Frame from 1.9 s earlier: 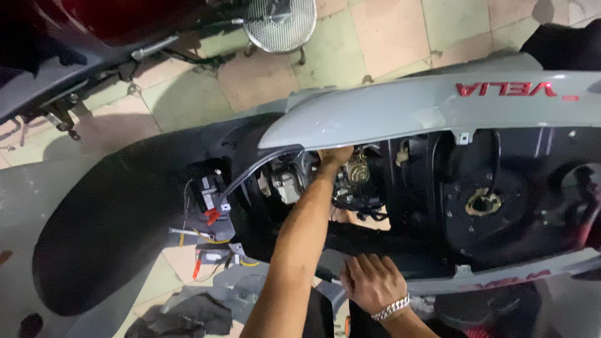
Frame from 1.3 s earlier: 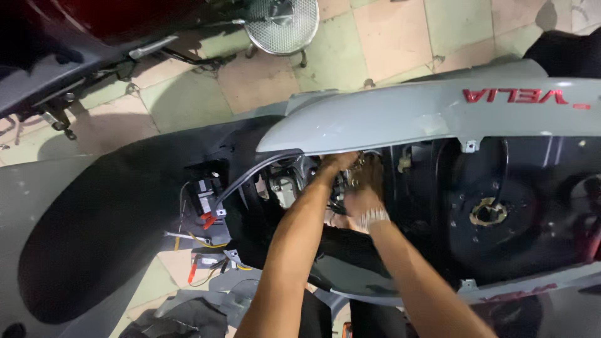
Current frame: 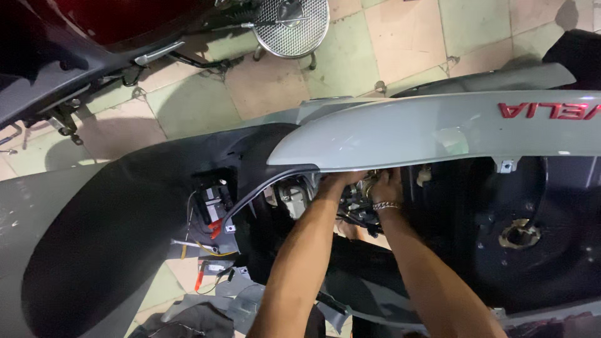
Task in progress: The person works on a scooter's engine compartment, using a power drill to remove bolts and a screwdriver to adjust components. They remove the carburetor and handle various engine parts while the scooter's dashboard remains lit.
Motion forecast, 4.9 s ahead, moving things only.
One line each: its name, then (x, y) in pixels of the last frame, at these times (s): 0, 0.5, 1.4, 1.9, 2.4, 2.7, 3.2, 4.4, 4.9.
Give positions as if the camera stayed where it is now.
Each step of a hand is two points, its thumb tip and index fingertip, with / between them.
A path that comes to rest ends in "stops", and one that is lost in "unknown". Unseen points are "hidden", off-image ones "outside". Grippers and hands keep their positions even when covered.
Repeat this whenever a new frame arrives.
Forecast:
left hand: (373, 156)/(371, 145) (376, 153)/(371, 143) (377, 152)/(374, 143) (377, 154)/(373, 142) (373, 157)/(374, 145) (373, 148)/(368, 139) (367, 145)/(361, 136) (367, 153)/(368, 140) (370, 146)/(366, 136)
right hand: (385, 173)/(394, 159) (384, 172)/(393, 161) (384, 176)/(395, 164) (372, 171)/(375, 159) (372, 175)/(379, 161) (373, 178)/(389, 159) (373, 172)/(388, 153) stops

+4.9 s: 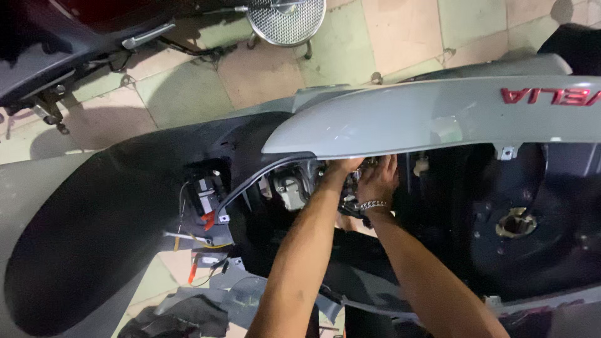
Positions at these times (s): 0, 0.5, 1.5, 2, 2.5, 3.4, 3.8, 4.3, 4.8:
left hand: (367, 139)/(363, 129) (361, 138)/(354, 127) (368, 142)/(358, 126) (370, 133)/(365, 127) (373, 134)/(369, 123) (344, 172)/(309, 160) (348, 191)/(339, 185) (350, 201)/(344, 190) (358, 196)/(355, 190)
right hand: (372, 166)/(389, 145) (372, 167)/(389, 146) (372, 166)/(389, 143) (374, 160)/(390, 140) (339, 200)/(356, 191) (368, 154)/(369, 151) (367, 141)/(367, 135) (373, 142)/(374, 139) (372, 136)/(371, 135)

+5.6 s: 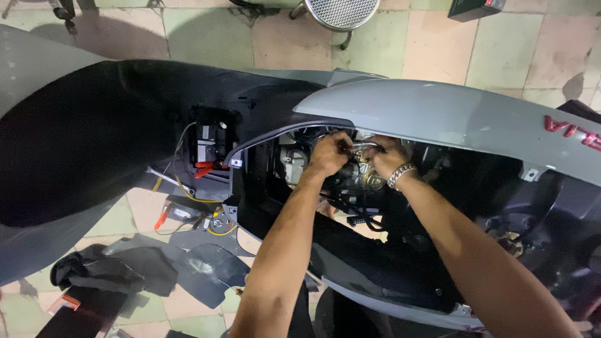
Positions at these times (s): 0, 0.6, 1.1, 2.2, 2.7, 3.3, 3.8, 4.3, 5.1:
metal carburetor with brass cap: (372, 177) (372, 177) (372, 177) (372, 177) (372, 177) (358, 164) (362, 163) (366, 167) (371, 168)
curved dark rubber hose: (366, 145) (362, 140) (365, 140) (421, 252) (381, 247) hidden hidden hidden hidden
left hand: (347, 156)/(349, 148) (345, 153)/(344, 147) (344, 157)/(348, 151) (417, 286)/(419, 262) (353, 240)/(343, 220) (361, 168)/(359, 176) (375, 168)/(349, 173) (380, 168)/(359, 172) (378, 165)/(375, 169)
right hand: (372, 151)/(365, 149) (370, 148)/(370, 141) (370, 148)/(375, 140) (437, 289)/(442, 254) (402, 266)/(408, 230) (356, 145)/(366, 156) (374, 137)/(388, 155) (355, 157)/(356, 151) (366, 144)/(372, 143)

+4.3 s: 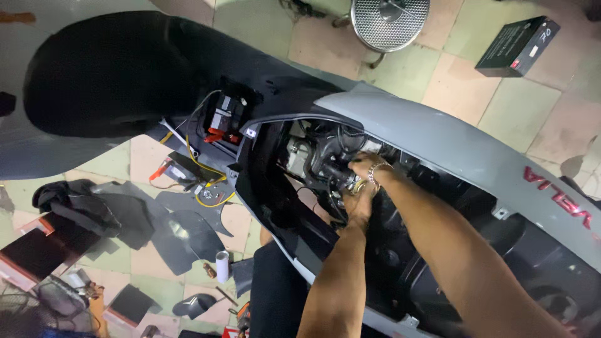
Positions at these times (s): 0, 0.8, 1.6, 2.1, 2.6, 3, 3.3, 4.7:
metal carburetor with brass cap: (360, 181) (364, 183) (364, 187) (366, 183) (317, 174) (313, 167) (314, 172) (316, 161)
left hand: (373, 186)/(352, 184) (371, 183)/(368, 186) (385, 207)/(364, 194) (385, 199)/(370, 185) (340, 198)/(312, 164) (303, 156)/(316, 160) (298, 158)/(314, 159) (306, 154)/(309, 149)
right hand: (353, 170)/(355, 164) (366, 160)/(372, 161) (373, 179)/(374, 173) (382, 173)/(381, 164) (313, 183)/(312, 160) (357, 193)/(357, 183) (338, 198)/(338, 187) (325, 173)/(328, 174)

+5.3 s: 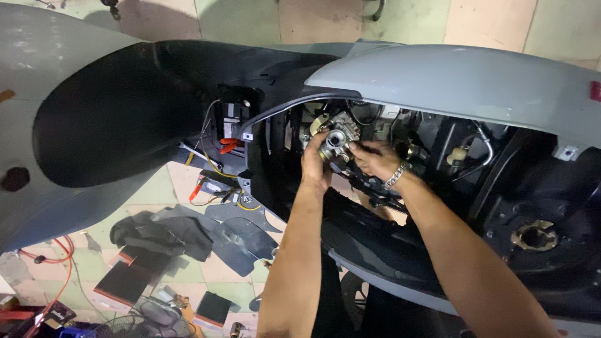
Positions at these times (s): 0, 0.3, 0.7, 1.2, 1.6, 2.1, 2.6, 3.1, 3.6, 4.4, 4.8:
metal carburetor with brass cap: (335, 137) (337, 140) (337, 139) (338, 138) (337, 141) (338, 144) (328, 140) (338, 146) (344, 147) (329, 148) (334, 146)
left hand: (323, 132)/(329, 129) (324, 132)/(329, 130) (323, 131)/(328, 127) (324, 131)/(331, 128) (323, 134)/(330, 128) (323, 137)/(329, 133) (313, 132)/(323, 128) (330, 146)/(330, 133) (345, 145)/(349, 136) (330, 142)/(336, 134) (328, 143)/(335, 138)
right hand: (350, 147)/(350, 156) (351, 150)/(355, 148) (353, 149)/(355, 154) (353, 155)/(357, 154) (356, 154)/(354, 157) (348, 161)/(352, 164) (368, 148)/(364, 160) (396, 165)/(405, 150) (445, 271)/(453, 256) outside (431, 307)/(420, 298)

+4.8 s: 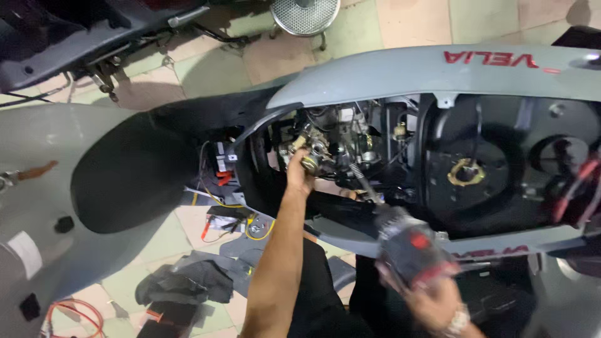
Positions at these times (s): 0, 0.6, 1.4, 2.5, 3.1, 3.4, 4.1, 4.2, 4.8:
metal carburetor with brass cap: (311, 150) (309, 150) (308, 147) (307, 151) (308, 149) (311, 150) (299, 136) (296, 133) (312, 143)
black and red cordless drill: (413, 248) (372, 213) (366, 214) (351, 215) (356, 225) (367, 233) (383, 247) (384, 244) (502, 250)
left hand: (305, 149)/(311, 143) (299, 147)/(303, 144) (297, 146)/(304, 142) (300, 152)/(303, 144) (301, 151)/(305, 145) (307, 152)/(306, 147) (295, 141)/(281, 135) (293, 142)/(283, 139) (341, 152)/(345, 157)
right hand: (414, 267)/(405, 262) (377, 241)/(381, 232) (373, 238)/(376, 221) (359, 226)/(372, 198) (362, 246)/(375, 199) (373, 240)/(388, 208) (417, 252)/(395, 212) (420, 247)/(396, 210) (535, 266)/(535, 225)

